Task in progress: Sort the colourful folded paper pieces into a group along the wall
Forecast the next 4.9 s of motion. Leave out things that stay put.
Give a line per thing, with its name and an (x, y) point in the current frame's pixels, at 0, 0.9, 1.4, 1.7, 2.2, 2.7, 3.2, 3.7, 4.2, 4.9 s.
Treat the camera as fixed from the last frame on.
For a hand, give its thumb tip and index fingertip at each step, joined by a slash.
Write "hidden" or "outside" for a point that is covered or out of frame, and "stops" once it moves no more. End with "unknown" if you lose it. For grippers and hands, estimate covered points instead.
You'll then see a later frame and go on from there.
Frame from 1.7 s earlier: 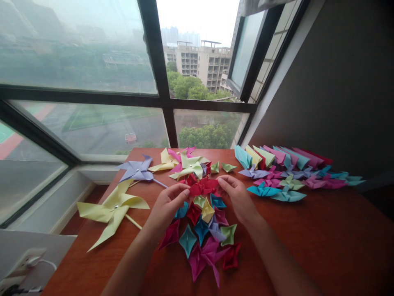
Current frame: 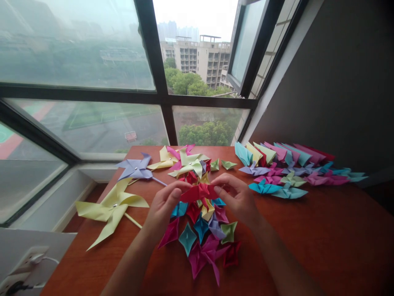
red paper crane: (200, 192) (203, 203) (202, 198) (202, 185) (204, 184) (205, 184) (201, 190) (202, 193) (204, 193) (200, 192)
left hand: (184, 189)/(192, 191) (197, 204)/(194, 210) (189, 203)/(186, 213) (195, 195)/(194, 201) (199, 197)/(202, 198) (201, 201)/(205, 201) (196, 196)/(198, 197) (198, 194)/(198, 200) (198, 192)/(195, 193) (190, 191)/(189, 199)
right hand: (215, 188)/(211, 187) (217, 200)/(216, 203) (221, 186)/(222, 196) (226, 177)/(222, 177) (208, 190)/(208, 180) (211, 189)/(209, 184) (215, 187)/(212, 181) (209, 190)/(208, 192) (212, 188)/(208, 188) (213, 184)/(209, 192)

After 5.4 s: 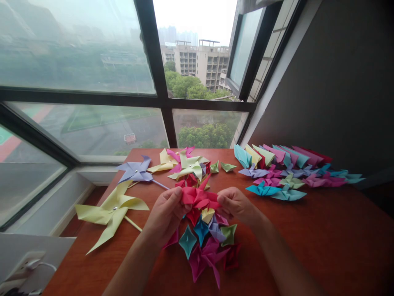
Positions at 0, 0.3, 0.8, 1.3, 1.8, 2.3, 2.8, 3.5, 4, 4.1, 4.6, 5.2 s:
red paper crane: (199, 197) (198, 192) (201, 190) (193, 201) (195, 205) (249, 197) (342, 213) (322, 196) (325, 197) (327, 198) (321, 193) (319, 193)
left hand: (184, 190)/(186, 201) (181, 188)/(184, 201) (185, 186)/(184, 198) (182, 190)/(175, 208) (182, 184)/(180, 207) (177, 179)/(179, 200) (181, 182)/(181, 198) stops
right hand: (217, 196)/(227, 214) (225, 188)/(227, 206) (227, 186)/(226, 197) (221, 189)/(214, 183) (208, 205)/(205, 202) (261, 202)/(260, 203) (347, 217)/(347, 218) (325, 198)/(325, 199) (329, 201)/(330, 202) (332, 202)/(332, 203) (326, 196)/(325, 197) (321, 197)/(321, 196)

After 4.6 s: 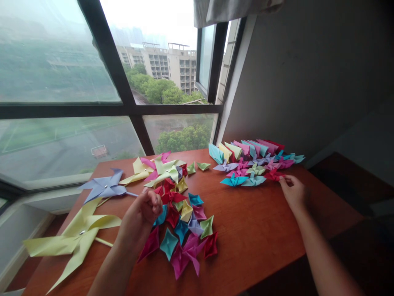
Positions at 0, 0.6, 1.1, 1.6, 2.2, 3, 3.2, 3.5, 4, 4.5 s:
magenta paper crane: (192, 249) (192, 249) (192, 249) (192, 249) (192, 249) (192, 249) (191, 253) (185, 244) (204, 228) (201, 259)
left hand: (154, 191)/(154, 205) (154, 191)/(153, 205) (154, 192)/(153, 205) (151, 190)/(151, 205) (136, 188)/(141, 202) (157, 193)/(163, 208) (155, 192)/(161, 207) (162, 195)/(165, 211) (200, 234)/(201, 240) (196, 258)/(198, 268)
right hand: (281, 178)/(282, 179) (278, 179)/(279, 178) (278, 181)/(279, 180) (278, 181)/(278, 180) (245, 208)/(243, 209) (206, 244)/(205, 251) (204, 248)/(198, 252) (203, 237)/(199, 240) (212, 247)/(199, 245) (211, 289)/(202, 277)

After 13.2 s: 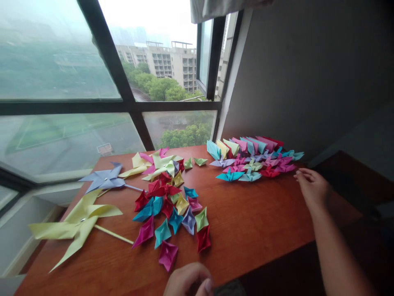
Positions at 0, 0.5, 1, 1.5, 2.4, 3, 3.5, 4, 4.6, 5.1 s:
red paper crane: (165, 190) (165, 190) (165, 190) (168, 192) (192, 230) (195, 239) (192, 239) (196, 241) (194, 241) (202, 249)
right hand: (295, 172)/(295, 171) (225, 222)/(220, 211) (198, 216)/(194, 211) (201, 208)/(199, 210) (205, 218)/(201, 214) (201, 237)/(194, 237) (198, 252)/(192, 233) (210, 233)/(200, 227) (209, 236)/(204, 236) (217, 245)/(200, 239)

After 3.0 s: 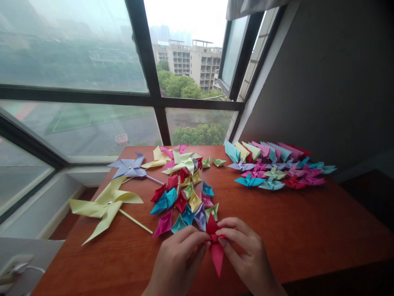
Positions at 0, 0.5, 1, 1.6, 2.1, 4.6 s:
red paper crane: (214, 239) (211, 238) (215, 241) (214, 241) (222, 251) hidden
left hand: (206, 242)/(212, 243) (209, 253)/(208, 230) (206, 254)/(208, 232) (207, 247)/(204, 235) (212, 256)/(217, 239) unknown
right hand: (222, 238)/(216, 237) (220, 253)/(215, 233) (233, 236)/(221, 228) (232, 239)/(224, 238) (241, 250)/(225, 240) unknown

